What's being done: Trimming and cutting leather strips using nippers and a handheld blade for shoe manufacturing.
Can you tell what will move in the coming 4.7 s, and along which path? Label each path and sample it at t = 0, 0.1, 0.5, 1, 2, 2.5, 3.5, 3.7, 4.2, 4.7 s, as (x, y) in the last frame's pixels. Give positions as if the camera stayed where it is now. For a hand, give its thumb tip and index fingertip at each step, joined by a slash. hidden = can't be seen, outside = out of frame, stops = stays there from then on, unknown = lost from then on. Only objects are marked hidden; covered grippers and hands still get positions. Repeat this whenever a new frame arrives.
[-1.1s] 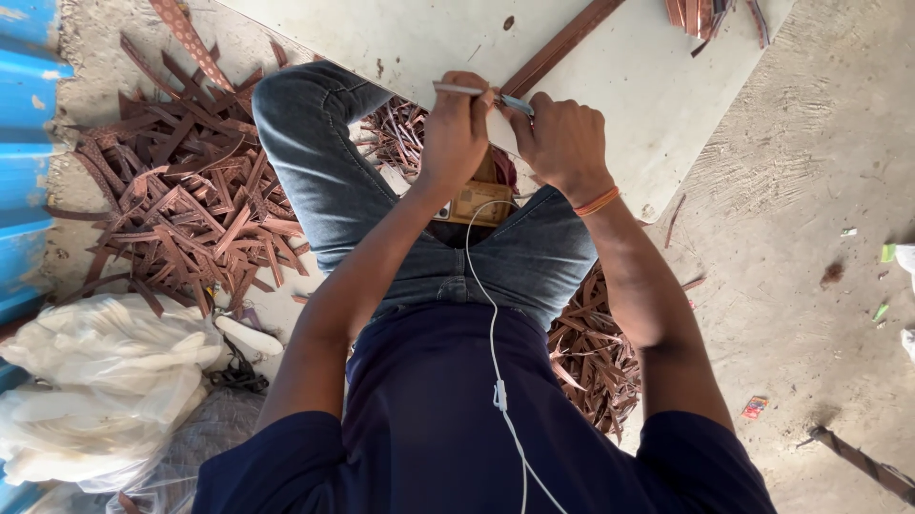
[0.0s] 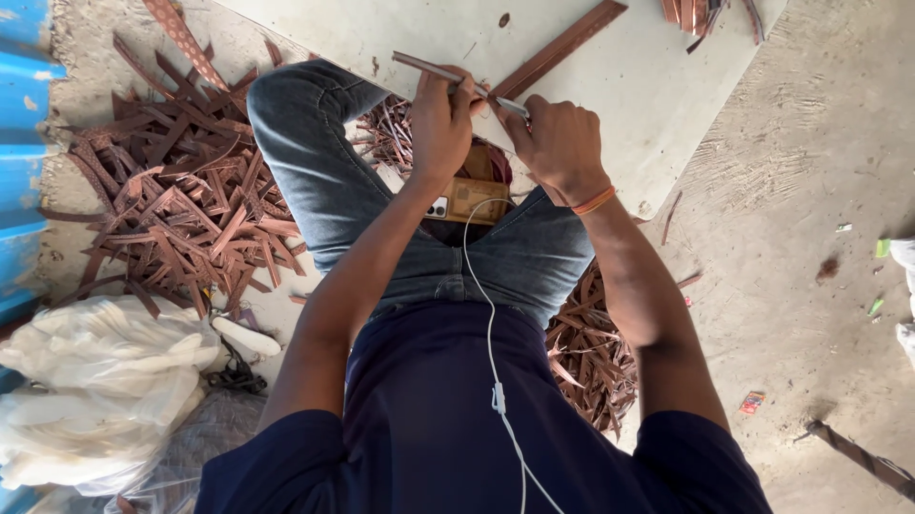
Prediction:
red-handled metal nippers: (516, 109) (519, 109) (516, 101) (516, 133) (563, 128) (535, 81) (540, 122) (545, 121) (525, 108) (519, 105)
V-shaped brown leather strap: (516, 83) (518, 85) (519, 82) (491, 103) (487, 88) (495, 70) (506, 68) stops
long thin gray-brown strip: (433, 70) (442, 74) (368, 80) (308, 141) hidden hidden hidden hidden hidden hidden
thin dark brown strip: hidden hidden hidden hidden (505, 40) (442, 72) (442, 66) (442, 67) (443, 71) hidden
left hand: (469, 83)/(473, 84) (472, 85)/(475, 83) (406, 73)/(414, 63) (336, 137)/(342, 138) (463, 158)/(462, 150) (481, 104)/(477, 90) (484, 84)/(491, 85) (489, 80)/(492, 83) stops
right hand: (504, 111)/(536, 136) (503, 109)/(535, 133) (503, 100)/(532, 124) (499, 150)/(512, 121) (541, 123)/(550, 116) (519, 72)/(538, 82) (519, 118)/(546, 125) (516, 117)/(547, 126) (521, 112)/(545, 125) (514, 105)/(538, 127)

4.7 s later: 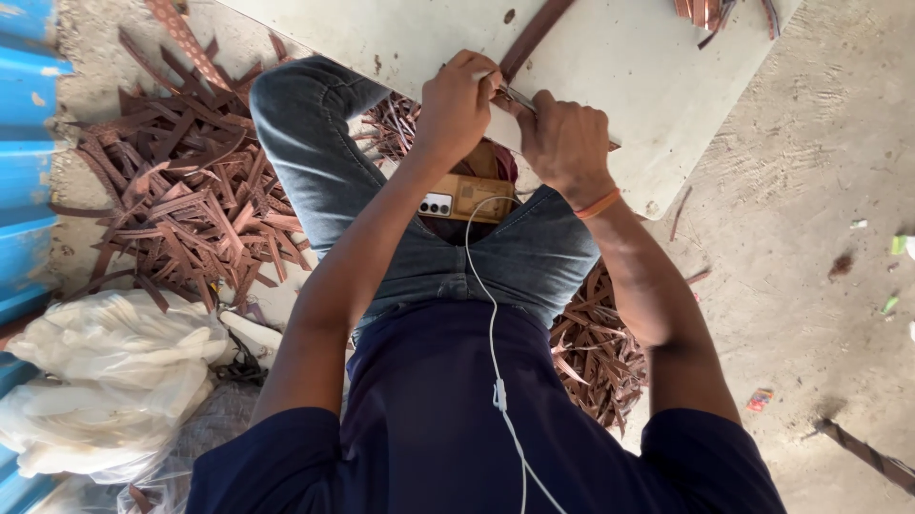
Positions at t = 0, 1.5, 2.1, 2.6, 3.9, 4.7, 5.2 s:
red-handled metal nippers: (522, 101) (524, 99) (520, 105) (520, 109) (505, 99) (506, 95) (544, 116)
thin dark brown strip: hidden (456, 76) (451, 66) (450, 69) (465, 62) (463, 88) (271, 160)
left hand: (494, 75)/(493, 82) (491, 114)/(500, 98) (489, 94)/(489, 95) (484, 97)/(479, 93) (479, 111)/(476, 103) (444, 87)/(455, 92) (307, 130)/(330, 124)
right hand: (517, 102)/(542, 123) (516, 104)/(545, 122) (514, 110)/(544, 125) (513, 111)/(541, 129) (497, 104)/(526, 123) (495, 103)/(523, 120) (510, 120)/(528, 98)

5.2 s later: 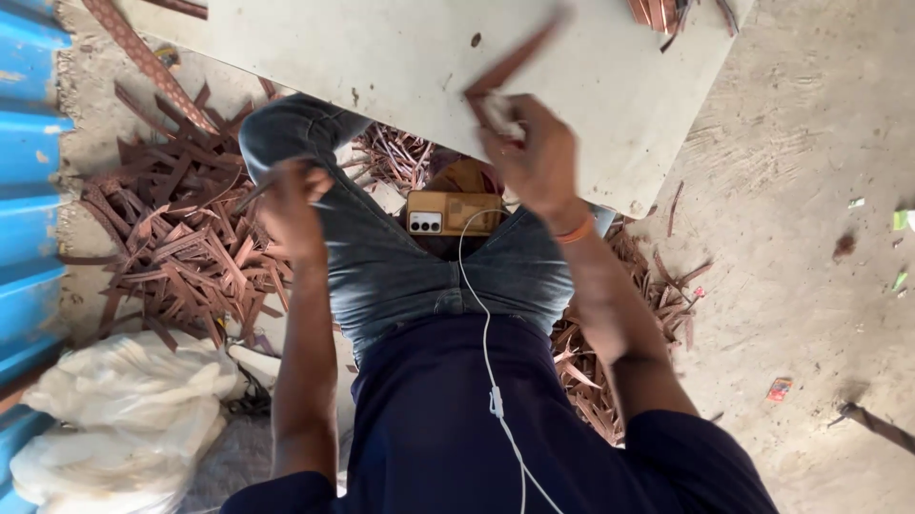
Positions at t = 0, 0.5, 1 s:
red-handled metal nippers: (506, 126) (715, 29) (703, 78)
left hand: (287, 163)/(309, 155) (407, 167)/(407, 161) (455, 180)/(454, 173)
right hand: (474, 133)/(490, 110) (691, 3)/outside (667, 53)/(674, 63)

